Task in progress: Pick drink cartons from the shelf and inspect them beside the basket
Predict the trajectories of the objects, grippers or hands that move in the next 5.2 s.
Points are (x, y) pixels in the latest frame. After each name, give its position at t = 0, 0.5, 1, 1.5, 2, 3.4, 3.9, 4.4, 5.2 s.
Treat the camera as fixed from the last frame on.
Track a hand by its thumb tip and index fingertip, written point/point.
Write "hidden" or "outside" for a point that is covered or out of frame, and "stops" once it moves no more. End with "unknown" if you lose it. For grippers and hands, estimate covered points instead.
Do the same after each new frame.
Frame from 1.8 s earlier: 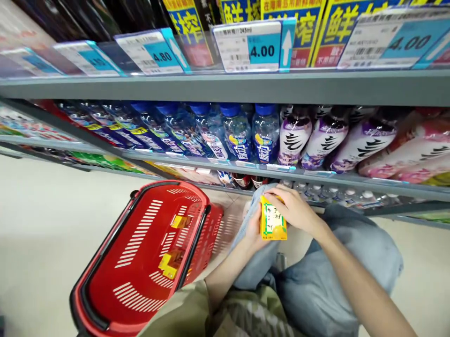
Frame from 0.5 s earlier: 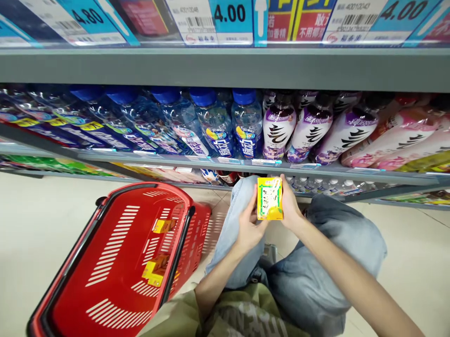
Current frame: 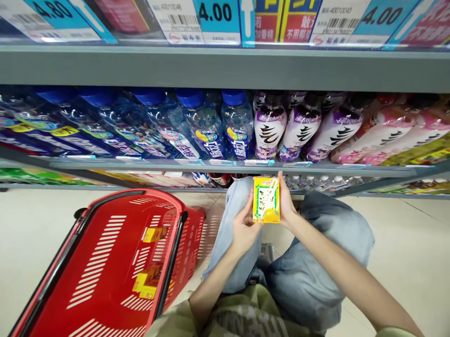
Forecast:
left hand: (268, 219)/(255, 194) (269, 219)/(262, 197) (267, 216)/(260, 197) (272, 220)/(258, 199) (272, 220)/(256, 198) (262, 216)/(281, 232) unknown
right hand: (279, 167)/(253, 177) (280, 173)/(256, 179) (279, 171)/(257, 179) (277, 171)/(264, 182) (278, 171)/(269, 180) (271, 172)/(270, 179) (272, 171)/(270, 179) (271, 173)/(271, 180) (272, 171)/(267, 180)

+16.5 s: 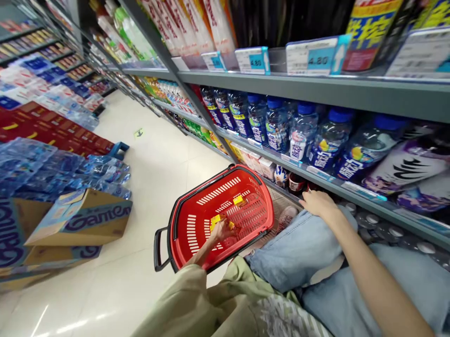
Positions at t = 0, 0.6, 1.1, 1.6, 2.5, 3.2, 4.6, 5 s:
yellow-orange drink carton with green-edged label: (224, 226) (265, 195) (317, 203) (340, 210) (334, 209) (329, 203) stops
left hand: (236, 223)/(229, 225) (260, 194)/(254, 185) (323, 204)/(316, 190) (329, 224)/(325, 194) (340, 233)/(329, 188) (332, 223)/(320, 186) stops
right hand: (302, 200)/(306, 200) (283, 213)/(286, 186) (309, 212)/(321, 192) (354, 201)/(328, 200) (350, 199)/(328, 192) (347, 192)/(323, 184) (351, 193)/(325, 184) (351, 193)/(325, 185)

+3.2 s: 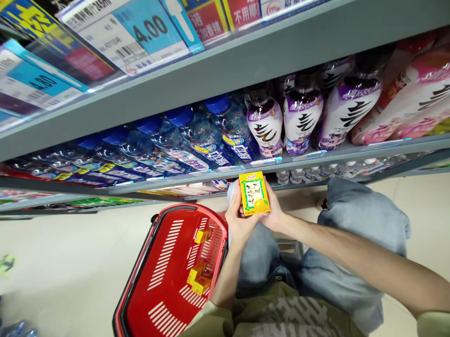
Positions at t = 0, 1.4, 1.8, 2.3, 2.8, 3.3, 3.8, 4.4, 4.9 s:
yellow-orange drink carton with green-edged label: (255, 193) (255, 192) (256, 192) (255, 192) (254, 193) (248, 197) (244, 201) stops
left hand: (266, 208)/(240, 183) (267, 207)/(240, 182) (266, 207)/(241, 182) (268, 210)/(240, 185) (269, 213)/(245, 190) (262, 216)/(237, 194) (235, 224)/(232, 197) (231, 219)/(235, 194) (231, 218)/(236, 193)
right hand: (262, 173)/(241, 180) (264, 172)/(242, 180) (264, 172)/(242, 180) (264, 173)/(242, 182) (261, 178)/(242, 179) (251, 179)/(237, 183) (241, 186)/(234, 188) (238, 183)/(234, 190) (238, 183)/(234, 190)

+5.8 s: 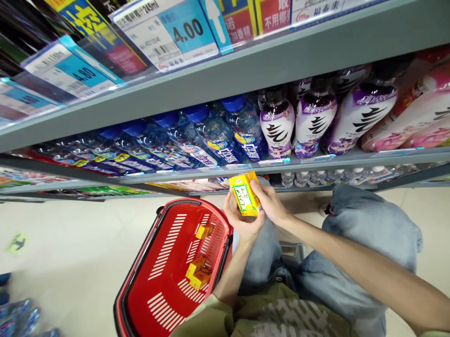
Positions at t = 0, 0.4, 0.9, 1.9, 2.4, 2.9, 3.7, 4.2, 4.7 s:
yellow-orange drink carton with green-edged label: (245, 195) (249, 194) (256, 194) (262, 191) (262, 190) (263, 190) (261, 191) (256, 192) (254, 189)
left hand: (264, 209)/(229, 193) (268, 207)/(232, 194) (269, 208)/(258, 206) (268, 209)/(274, 207) (268, 209)/(274, 207) (268, 209)/(274, 207) (267, 208)/(271, 208) (269, 206)/(250, 205) (265, 204)/(241, 195)
right hand: (251, 180)/(243, 196) (259, 178)/(254, 182) unknown

